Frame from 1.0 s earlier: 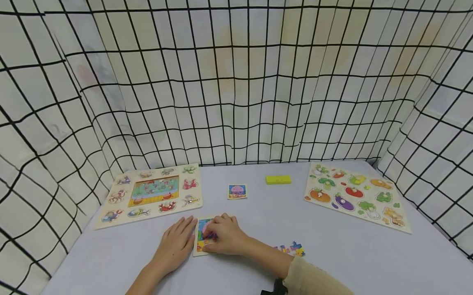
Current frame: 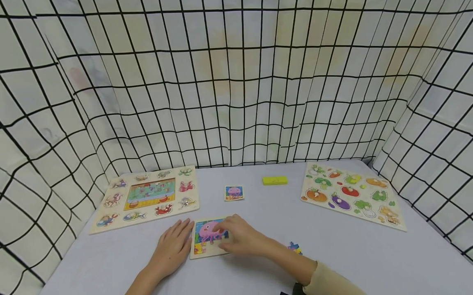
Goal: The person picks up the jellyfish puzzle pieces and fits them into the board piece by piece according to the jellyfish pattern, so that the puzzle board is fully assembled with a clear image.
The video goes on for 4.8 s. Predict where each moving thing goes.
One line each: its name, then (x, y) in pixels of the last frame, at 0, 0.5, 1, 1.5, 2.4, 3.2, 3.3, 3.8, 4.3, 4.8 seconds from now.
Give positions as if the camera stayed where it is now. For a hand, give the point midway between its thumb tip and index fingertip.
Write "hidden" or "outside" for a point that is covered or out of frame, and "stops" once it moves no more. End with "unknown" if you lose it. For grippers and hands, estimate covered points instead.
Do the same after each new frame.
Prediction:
pink and yellow tentacle jigsaw piece: hidden hidden hidden (277, 250) (278, 253) (270, 255) (267, 255) (256, 250) (246, 245) (231, 239)
right hand: (208, 238) (228, 234) (249, 239) (260, 248) (264, 254) (259, 253) (256, 251) (245, 246) (234, 241) (221, 237)

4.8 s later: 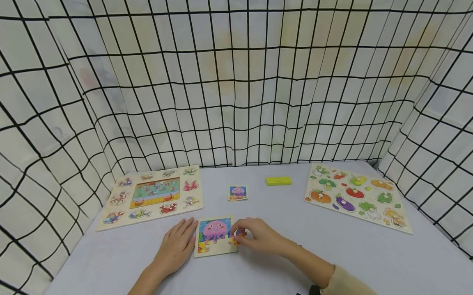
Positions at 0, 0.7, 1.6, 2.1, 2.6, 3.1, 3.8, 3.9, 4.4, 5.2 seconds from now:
pink and yellow tentacle jigsaw piece: (235, 238) (223, 237) (211, 243) (209, 244) (210, 244) stops
right hand: (224, 236) (212, 234) (202, 239) (203, 242) (204, 242) (204, 243) (211, 238) (213, 235) (228, 228) (264, 226)

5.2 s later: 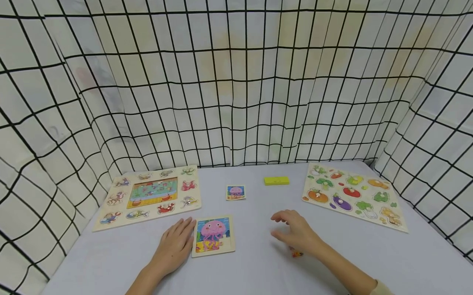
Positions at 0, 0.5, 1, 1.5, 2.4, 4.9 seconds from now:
blue, pink and yellow corner jigsaw piece: (296, 253) (296, 253) (295, 247) (297, 247) (295, 239) (224, 241)
right hand: (262, 226) (273, 234) (280, 243) (282, 247) (279, 238) (211, 238)

